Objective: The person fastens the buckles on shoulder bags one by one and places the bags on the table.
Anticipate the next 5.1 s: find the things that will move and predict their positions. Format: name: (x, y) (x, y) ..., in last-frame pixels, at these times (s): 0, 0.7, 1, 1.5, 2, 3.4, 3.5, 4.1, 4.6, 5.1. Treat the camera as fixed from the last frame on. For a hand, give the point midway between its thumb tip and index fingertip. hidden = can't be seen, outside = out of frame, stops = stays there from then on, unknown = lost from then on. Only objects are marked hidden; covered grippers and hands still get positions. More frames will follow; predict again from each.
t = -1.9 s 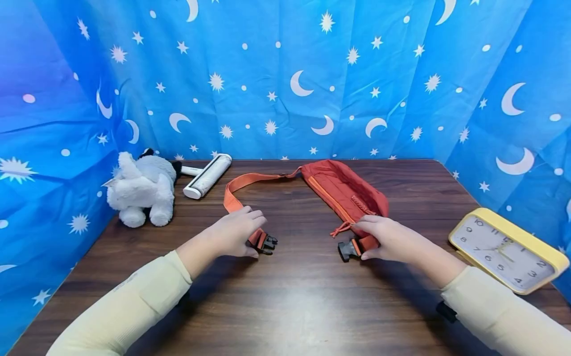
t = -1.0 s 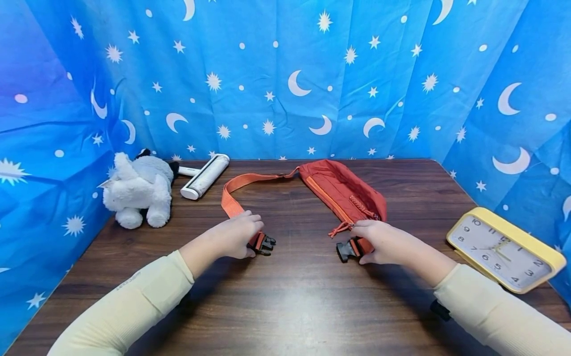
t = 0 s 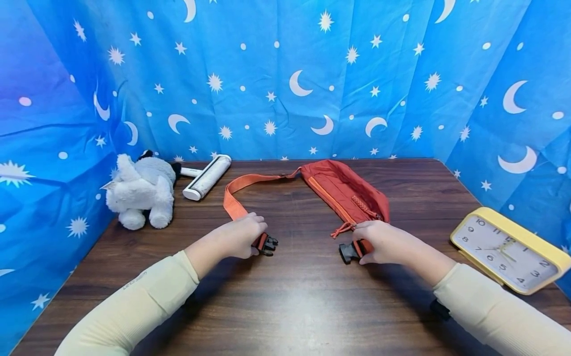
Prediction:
left hand: (265, 243) (268, 244) (270, 243) (273, 243) (275, 239) (285, 239) (286, 239) (288, 239) (290, 238) (293, 238)
right hand: (360, 253) (359, 251) (358, 249) (357, 246) (357, 243) stops

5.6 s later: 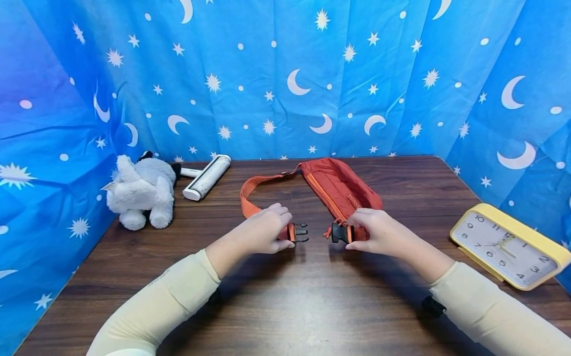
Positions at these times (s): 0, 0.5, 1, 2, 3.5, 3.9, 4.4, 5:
left hand: (295, 235) (297, 236) (299, 236) (302, 238) (304, 239) stops
right hand: (352, 239) (351, 239) (348, 239) (344, 240) (339, 241) stops

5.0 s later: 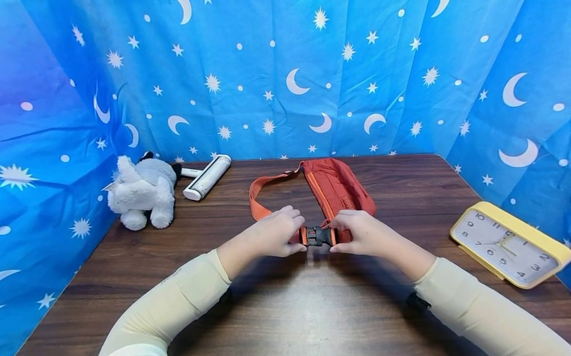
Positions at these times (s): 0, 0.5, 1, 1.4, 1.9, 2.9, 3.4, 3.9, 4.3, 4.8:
right hand: (334, 240) (332, 240) (331, 237) (330, 232) (331, 230) (328, 230) stops

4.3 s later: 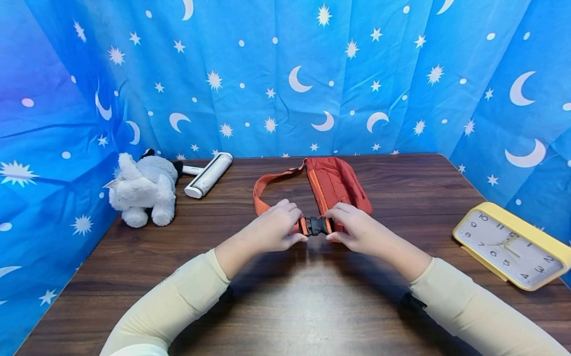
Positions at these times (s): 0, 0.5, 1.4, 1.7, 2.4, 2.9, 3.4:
left hand: (308, 228) (307, 230) (306, 230) (306, 231) (298, 249) stops
right hand: (327, 229) (327, 230) (324, 231) (324, 231) (318, 246) (320, 251) (320, 253)

